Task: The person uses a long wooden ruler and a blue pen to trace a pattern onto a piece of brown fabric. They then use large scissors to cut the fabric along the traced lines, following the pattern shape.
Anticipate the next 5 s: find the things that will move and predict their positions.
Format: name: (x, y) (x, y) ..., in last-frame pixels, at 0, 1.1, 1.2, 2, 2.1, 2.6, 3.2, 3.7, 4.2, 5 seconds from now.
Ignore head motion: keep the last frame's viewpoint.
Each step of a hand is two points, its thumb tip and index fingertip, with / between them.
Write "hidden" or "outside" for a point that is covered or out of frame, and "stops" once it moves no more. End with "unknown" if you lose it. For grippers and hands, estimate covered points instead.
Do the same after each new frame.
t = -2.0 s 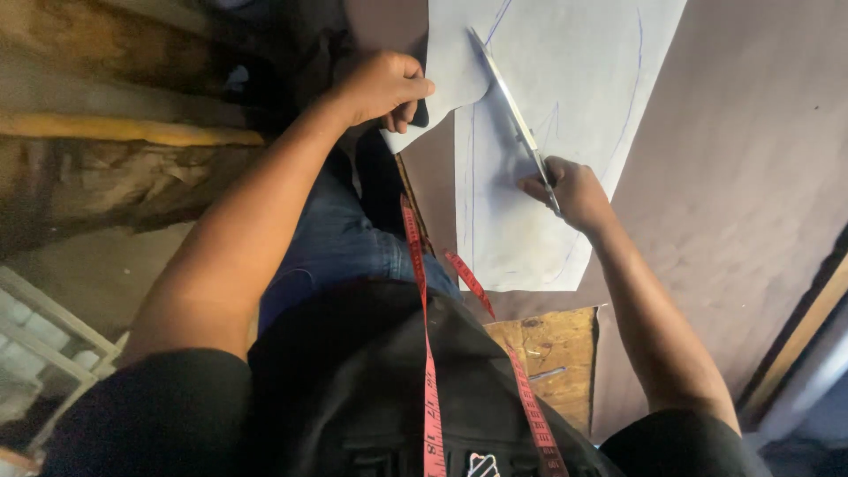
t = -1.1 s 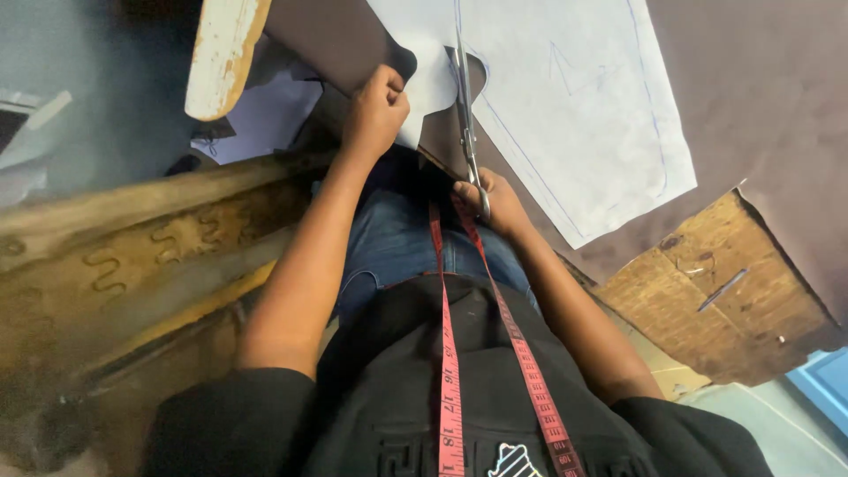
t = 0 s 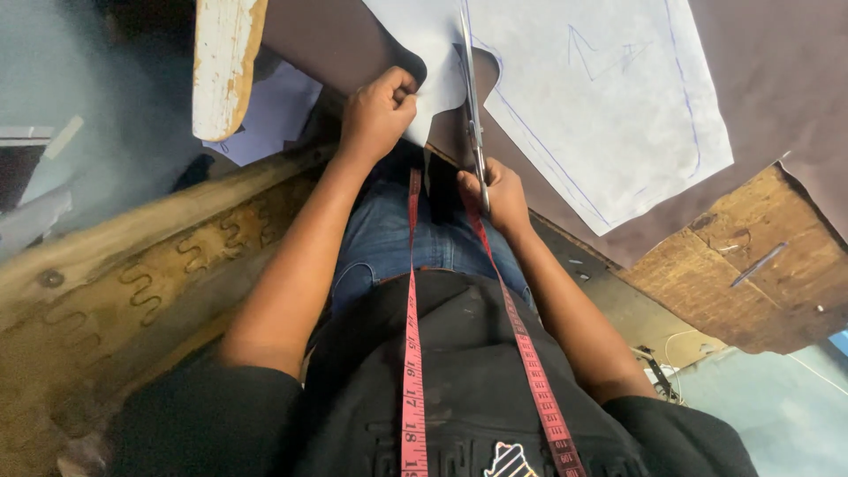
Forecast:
large metal scissors: (474, 133) (473, 127) (473, 123) (471, 107) (470, 105) (469, 100) (466, 80) (464, 61) (464, 45) (497, 171)
white paper pattern sheet: (576, 66) (578, 62) (579, 62) (571, 58) (569, 57) (566, 53) (565, 48) (563, 47) (567, 42) (555, 54)
left hand: (408, 101)/(410, 95) (427, 51)/(412, 71) (427, 52)/(401, 75) (425, 57)/(417, 73) (426, 57)/(419, 73) (428, 52)/(420, 72) (429, 53)/(420, 73) (431, 51)/(425, 70) (432, 52)/(426, 71) (392, 34)/(388, 47)
right hand: (462, 176)/(474, 182) (463, 175)/(475, 182) (459, 168)/(475, 178) (454, 157)/(470, 162) (453, 156)/(469, 161) (454, 153)/(470, 158) (447, 135)/(465, 144) (443, 116)/(463, 126) (438, 99)/(460, 111) (481, 220)/(498, 228)

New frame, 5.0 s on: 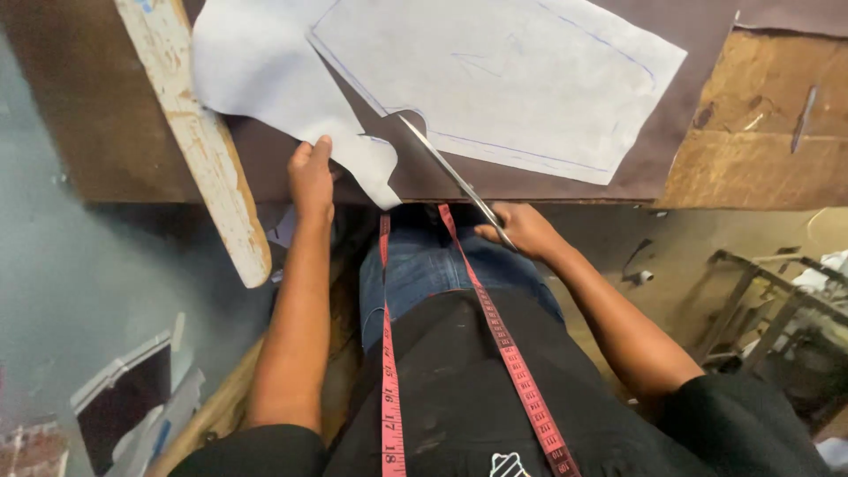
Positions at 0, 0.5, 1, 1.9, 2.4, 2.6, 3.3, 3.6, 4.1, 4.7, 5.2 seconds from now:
large metal scissors: (464, 187) (597, 227) (677, 153) (718, 152) stops
white paper pattern sheet: (457, 73) (499, 74) stops
long worn wooden ruler: (186, 113) (186, 113) (186, 113) (173, 11) outside outside (594, 137) (604, 149) (590, 148) (568, 153) (568, 158)
left hand: (331, 138)/(334, 148) (442, 168)/(434, 157) (489, 212)/(488, 195) (236, 163)/(176, 143) (209, 155)/(164, 131) (194, 157)/(141, 146) (572, 184)/(534, 163) (580, 181)/(547, 161) (576, 191)/(547, 177) (599, 111)/(609, 69) (606, 109)/(608, 70)
right hand: (476, 232)/(497, 230) (569, 262)/(571, 272) (639, 191)/(651, 203) (599, 234)/(609, 225) (563, 262)/(568, 254) (568, 278)/(570, 269) (528, 289)/(531, 252) (527, 292)/(520, 266) (518, 274)/(515, 257) (509, 275)/(501, 259) (514, 278)/(506, 263)

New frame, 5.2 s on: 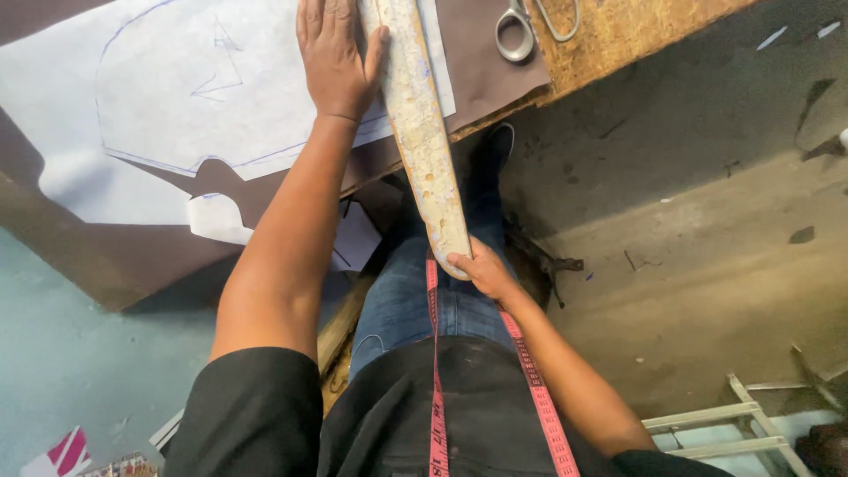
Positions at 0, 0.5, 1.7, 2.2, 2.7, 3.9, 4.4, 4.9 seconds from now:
long worn wooden ruler: (413, 99) (411, 97) (412, 97) (404, 69) stops
blue ballpoint pen: hidden hidden hidden hidden hidden (468, 115) (456, 19) outside
left hand: (383, 26)/outside (380, 27)/outside (386, 27)/outside (411, 89)/outside (412, 92)/outside (421, 93)/outside (414, 88)/outside (391, 49)/outside
right hand: (449, 255)/(448, 239) (448, 256)/(449, 242) (450, 258)/(449, 242) outside unknown

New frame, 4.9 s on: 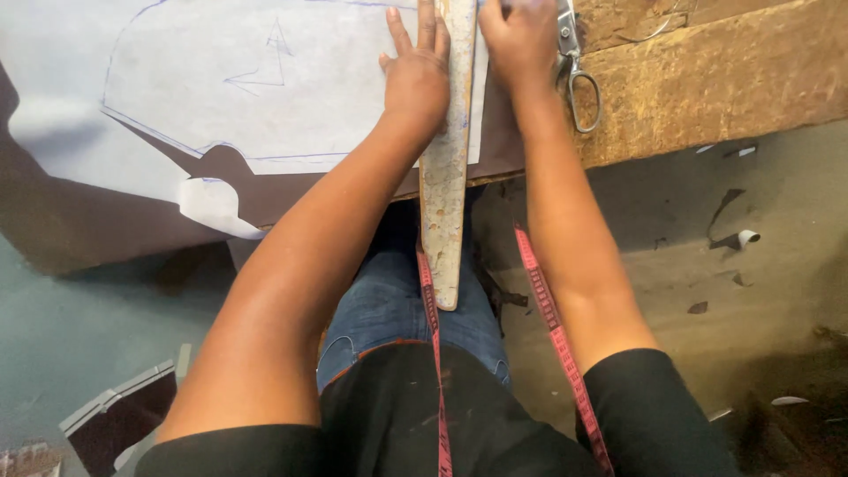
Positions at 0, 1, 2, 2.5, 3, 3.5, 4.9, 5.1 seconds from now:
large metal scissors: (570, 48) (570, 48) (570, 48) (570, 48) (566, 63) (562, 117) (477, 203) (476, 207)
white paper pattern sheet: (241, 82) (241, 82) (241, 82) (241, 82) (241, 82) (241, 82) (241, 82) (257, 96)
long worn wooden ruler: (450, 117) (504, 132) (687, 122) (639, 170) stops
blue ballpoint pen: (510, 5) (539, 292) (736, 135) (633, 76) (630, 78) (630, 78) hidden hidden
left hand: (426, 82)/(436, 15) (383, 153)/(347, 110) (433, 171)/(433, 147) (437, 173)/(437, 160) (449, 170)/(451, 154) (455, 160)/(447, 161) (458, 159)/(469, 160) (461, 152)/(469, 157)
right hand: (492, 11)/(504, 27) (527, 256)/(510, 268) (731, 136)/(754, 108) (662, 50)/(673, 36) (551, 104)/(577, 80) (558, 152)/(552, 140) (452, 247)/(461, 256) (453, 247)/(462, 256)

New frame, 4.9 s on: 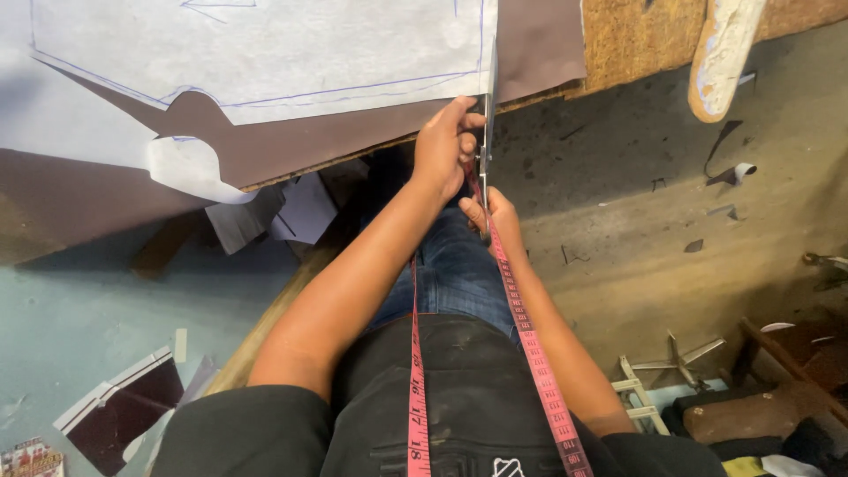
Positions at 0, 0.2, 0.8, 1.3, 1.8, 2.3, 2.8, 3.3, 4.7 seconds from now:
large metal scissors: (485, 148) (485, 153) (485, 152) (486, 156) (485, 159) (485, 139) (483, 145) (485, 134) (487, 108)
left hand: (463, 98)/(475, 101) (466, 90)/(475, 97) (474, 84)/(480, 108) (473, 86)/(479, 110) (471, 85)/(477, 108) (472, 85)/(475, 115) (470, 91)/(473, 121) (470, 95)/(467, 125) (470, 107)/(460, 139)
right hand: (461, 200)/(470, 210) (462, 200)/(472, 210) (464, 199)/(479, 209) (468, 203)/(481, 217) (469, 207)/(479, 220) (468, 189)/(475, 198) (469, 197)/(478, 210) (466, 187)/(476, 200) (464, 159)/(471, 175)

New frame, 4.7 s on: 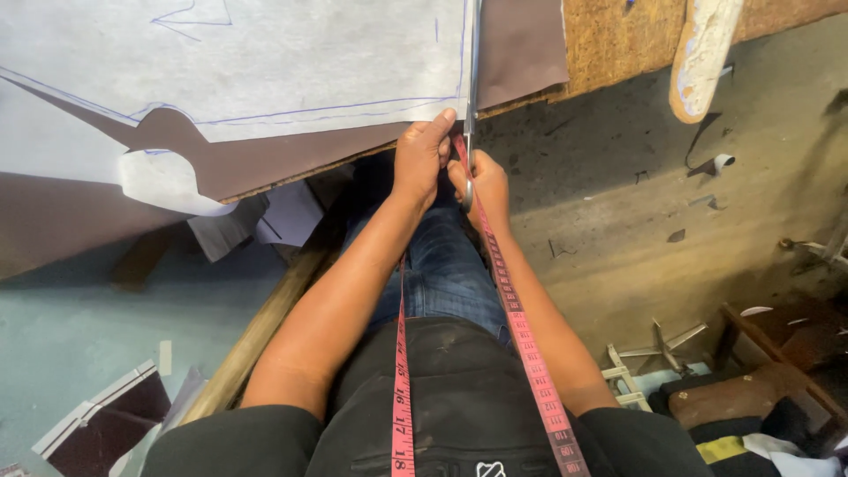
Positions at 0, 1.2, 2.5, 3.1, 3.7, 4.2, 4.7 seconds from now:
large metal scissors: (470, 113) (474, 93) (500, 97) (563, 82) (569, 47) (574, 49) (575, 50)
white paper pattern sheet: (201, 42) (196, 32) (199, 79) (263, 85) (347, 112) stops
left hand: (453, 112)/(445, 144) (436, 112)/(428, 140) (427, 150)/(428, 172) (437, 163)/(439, 176) (400, 70)/(356, 77) (412, 47)/(360, 63) (414, 45)/(359, 63)
right hand: (449, 164)/(457, 180) (451, 146)/(459, 166) (491, 160)/(500, 170) (590, 131)/(599, 126) (610, 93)/(633, 79) (609, 89)/(643, 81) (616, 87)/(645, 76)

